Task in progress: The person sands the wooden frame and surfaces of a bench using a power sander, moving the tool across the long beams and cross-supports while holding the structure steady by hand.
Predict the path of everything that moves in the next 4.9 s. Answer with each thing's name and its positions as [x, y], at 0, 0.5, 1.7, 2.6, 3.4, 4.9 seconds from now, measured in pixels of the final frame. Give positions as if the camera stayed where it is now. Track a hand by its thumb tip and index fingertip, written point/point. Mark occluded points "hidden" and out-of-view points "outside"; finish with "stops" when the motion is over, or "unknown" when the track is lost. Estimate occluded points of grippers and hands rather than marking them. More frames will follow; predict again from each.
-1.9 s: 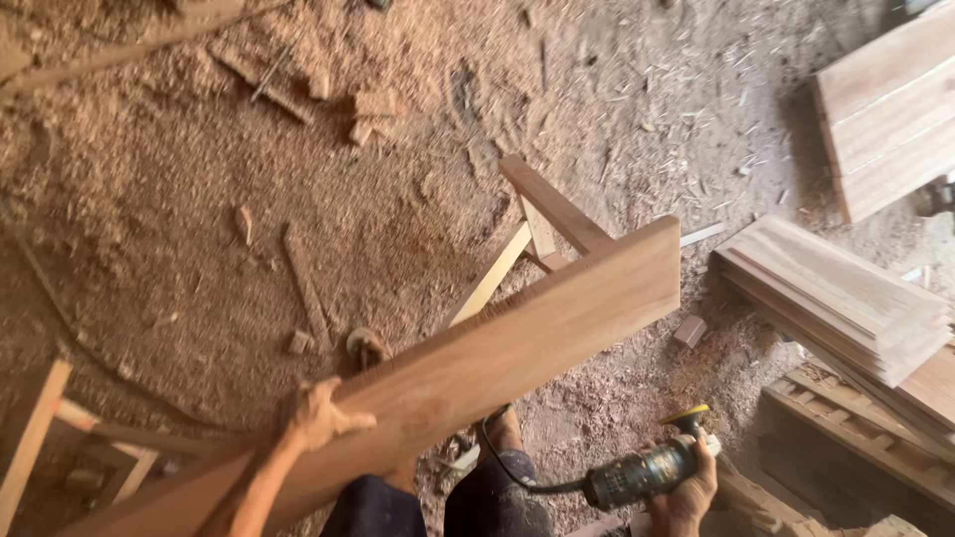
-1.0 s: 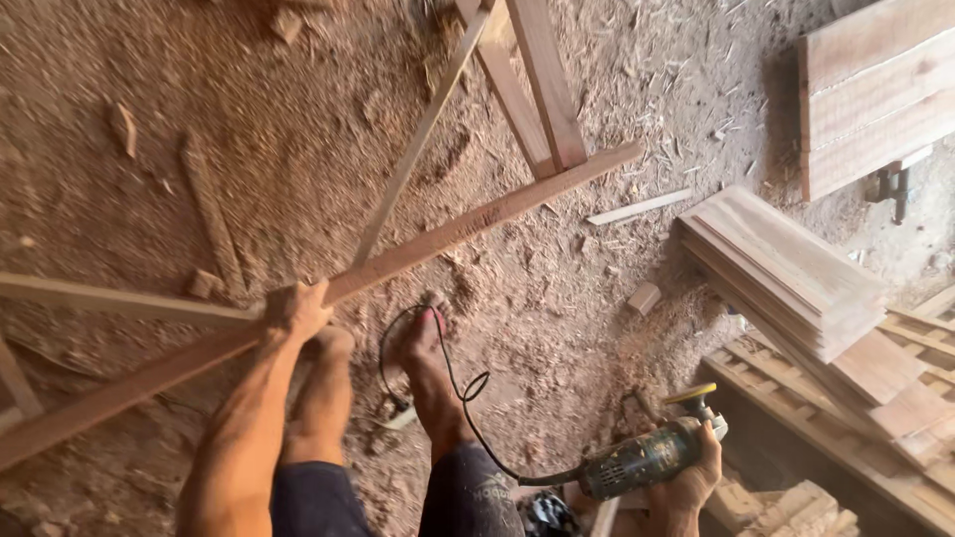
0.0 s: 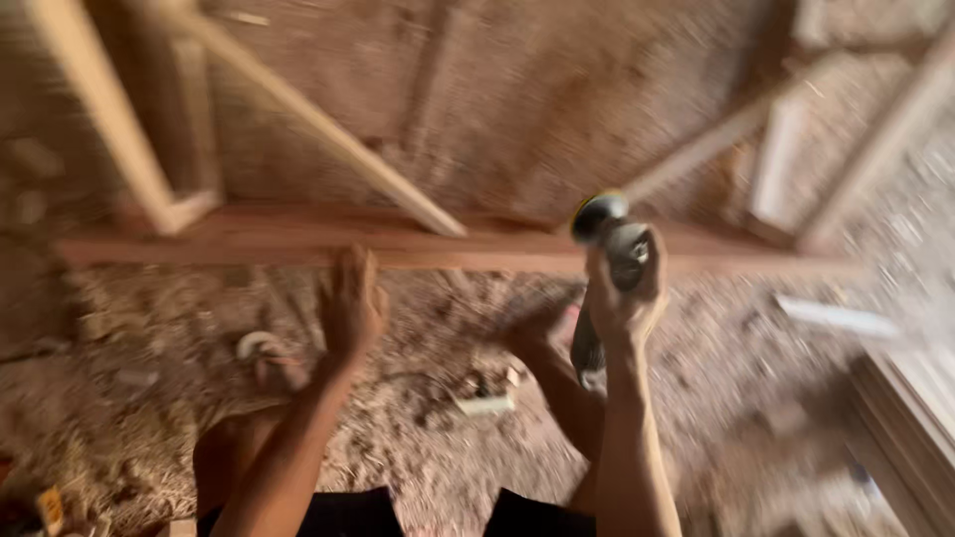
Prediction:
wooden bench: [522, 246] [505, 238] [505, 238] [505, 238] [505, 238] [439, 256]
corded power sander: [609, 291] [282, 300] [89, 285] [102, 286] [299, 307] [445, 315]
left hand: [376, 284]/[365, 254] [343, 337]/[339, 308] [160, 294]/[163, 282] [178, 296]/[187, 290] [341, 346]/[348, 341] [213, 246]/[204, 231]
right hand: [600, 248]/[646, 225] [244, 294]/[256, 242] [23, 292]/[7, 235] [39, 293]/[6, 238] [261, 288]/[289, 253] [429, 287]/[472, 266]

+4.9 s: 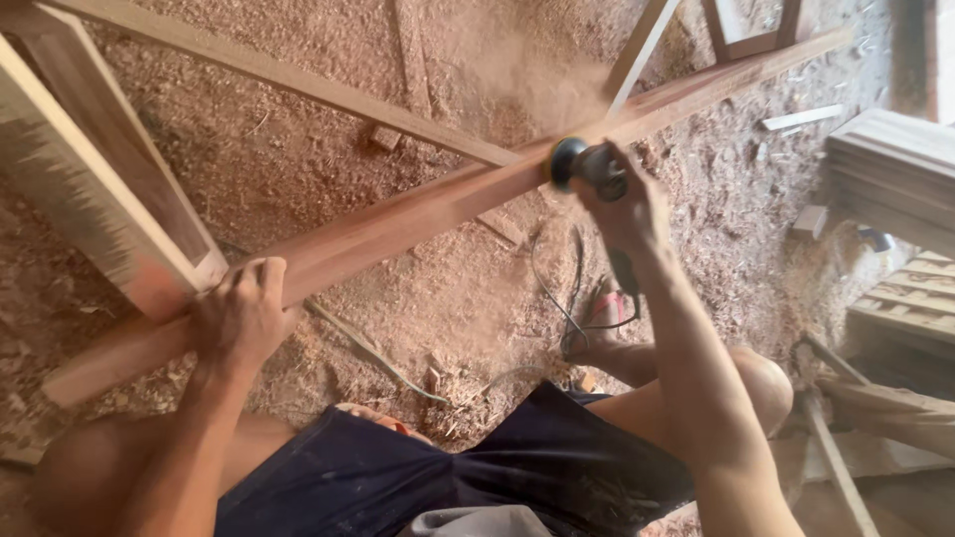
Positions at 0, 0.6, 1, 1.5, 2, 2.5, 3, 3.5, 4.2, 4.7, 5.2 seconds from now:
wooden bench: [567, 152] [536, 188] [536, 188] [556, 175] [588, 154] [605, 143] [581, 156] [627, 136] [631, 132] [626, 135] [619, 145]
corded power sander: [609, 209] [397, 302] [210, 375] [433, 288] [609, 197] [712, 158] [607, 199] [729, 140] [815, 86] [803, 97] [726, 143]
left hand: [288, 294]/[275, 273] outside outside [266, 269]/[263, 270] [361, 271]/[322, 245] [356, 264]/[322, 245] [376, 249]/[353, 226] [481, 205]/[463, 194] [511, 184]/[494, 180] stops
right hand: [578, 187]/[612, 139] [341, 317]/[336, 245] [101, 429]/[35, 359] [379, 301]/[376, 229] [578, 192]/[600, 134] [686, 137]/[717, 88] [567, 186]/[575, 147] [694, 144]/[710, 84] [787, 86]/[805, 39] [776, 91]/[783, 58] [699, 136]/[692, 110]

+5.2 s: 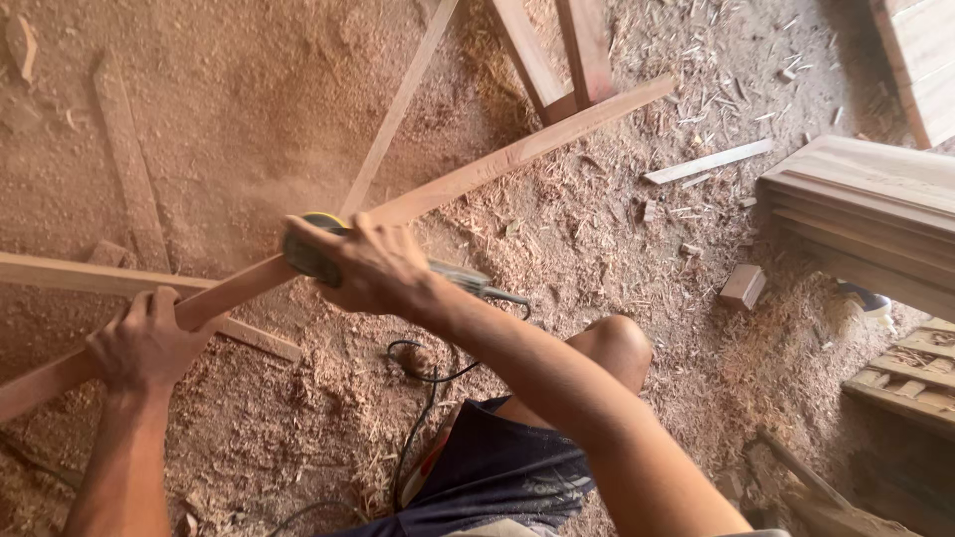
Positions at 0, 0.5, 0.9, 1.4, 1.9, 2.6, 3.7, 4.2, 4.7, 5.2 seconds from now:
corded power sander: [380, 264] [524, 195] [566, 174] [625, 149] [695, 130] [650, 131] [707, 125] [460, 210] [188, 333] outside
left hand: [216, 311]/[171, 314] [215, 318]/[171, 316] [206, 312]/[162, 323] [202, 319]/[162, 326] [197, 324]/[157, 328] [206, 322]/[159, 329] [205, 321]/[155, 326] [217, 322]/[130, 284] [281, 392]/[237, 363] outside
right hand: [317, 265]/[297, 235] [489, 205]/[483, 142] [529, 188]/[532, 121] [588, 151]/[600, 93] [660, 117]/[685, 61] [609, 106]/[609, 101] [658, 100]/[672, 64] [424, 231]/[412, 160] [159, 368]/[101, 300] outside

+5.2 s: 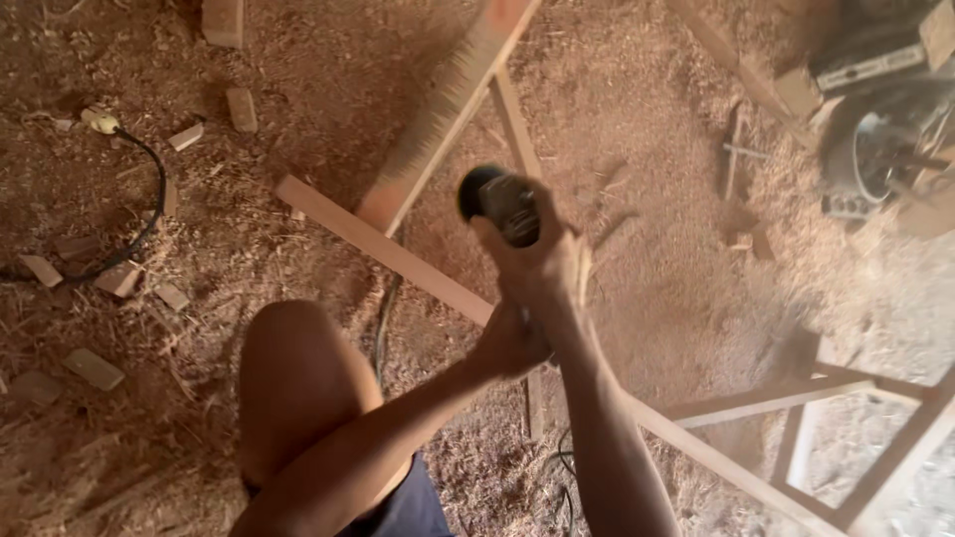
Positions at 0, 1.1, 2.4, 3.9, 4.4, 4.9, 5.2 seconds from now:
corded power sander: [522, 254] [549, 177] [453, 200] [469, 172] [436, 201] [444, 190] [471, 160]
left hand: [567, 320]/[565, 298] [608, 237]/[559, 191] [523, 204]/[502, 208] [512, 173]/[511, 163] [503, 192]/[502, 209] [511, 181]/[509, 198] [539, 155]/[532, 167]
right hand: [484, 216]/[519, 176] [503, 168]/[515, 102] [389, 208]/[382, 145] [423, 182]/[420, 125] [388, 224]/[363, 169] [392, 220]/[367, 166] [416, 179]/[395, 119]

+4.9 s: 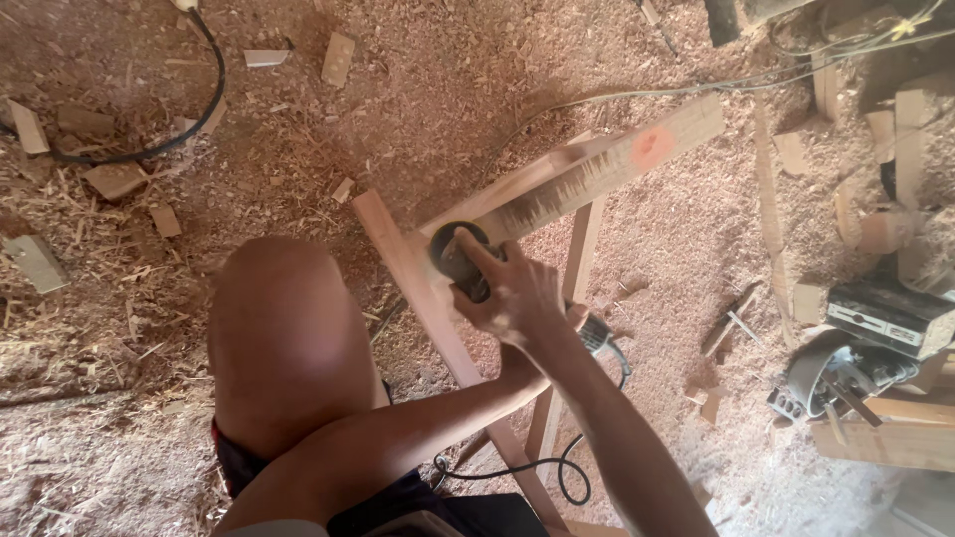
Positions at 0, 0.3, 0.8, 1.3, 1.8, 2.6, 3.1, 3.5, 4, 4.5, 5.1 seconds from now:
corded power sander: [515, 291] [554, 276] [604, 243] [570, 248] [638, 216] [731, 165] [713, 184] [583, 248] [663, 201] [664, 205] [625, 386]
left hand: [580, 317]/[565, 321] [616, 305]/[599, 301] [665, 290]/[646, 281] [641, 284]/[618, 285] [702, 249]/[671, 254] [787, 212]/[747, 196] [751, 213]/[739, 211] [610, 281]/[609, 264] [671, 224]/[676, 208] [698, 238]/[691, 237] [621, 440]/[616, 429]
right hand: [452, 295]/[457, 234] [496, 271]/[511, 208] [559, 229]/[588, 171] [511, 246]/[522, 181] [588, 202]/[607, 139] [691, 144]/[725, 90] [661, 171]/[695, 114] [542, 248]/[535, 205] [615, 183]/[650, 128] [615, 173]/[645, 144] [611, 360]/[652, 338]

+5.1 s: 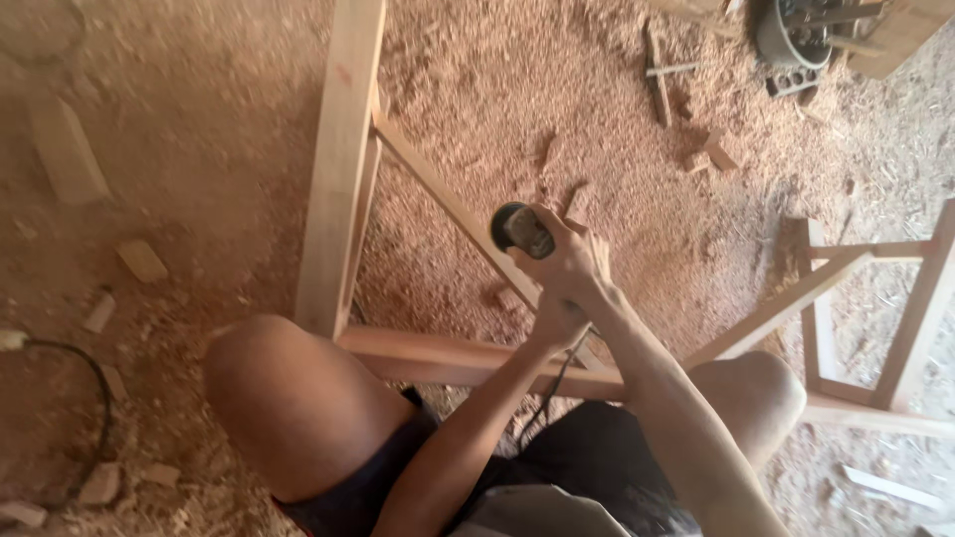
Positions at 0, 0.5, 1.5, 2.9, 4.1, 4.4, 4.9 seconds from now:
corded power sander: [555, 257] [561, 273] [455, 138] [639, 325] [578, 327] [580, 332] [619, 327]
left hand: [601, 296]/[595, 289] [584, 282]/[583, 266] [511, 124]/[486, 135] [697, 336]/[685, 321] [611, 379]/[618, 357] [605, 385]/[611, 365] [572, 368]/[557, 356]
right hand: [511, 255]/[529, 201] [518, 290]/[510, 238] [419, 166]/[394, 116] [605, 341]/[603, 290] [516, 313]/[560, 256] [513, 307]/[549, 247] [650, 279]/[661, 266]

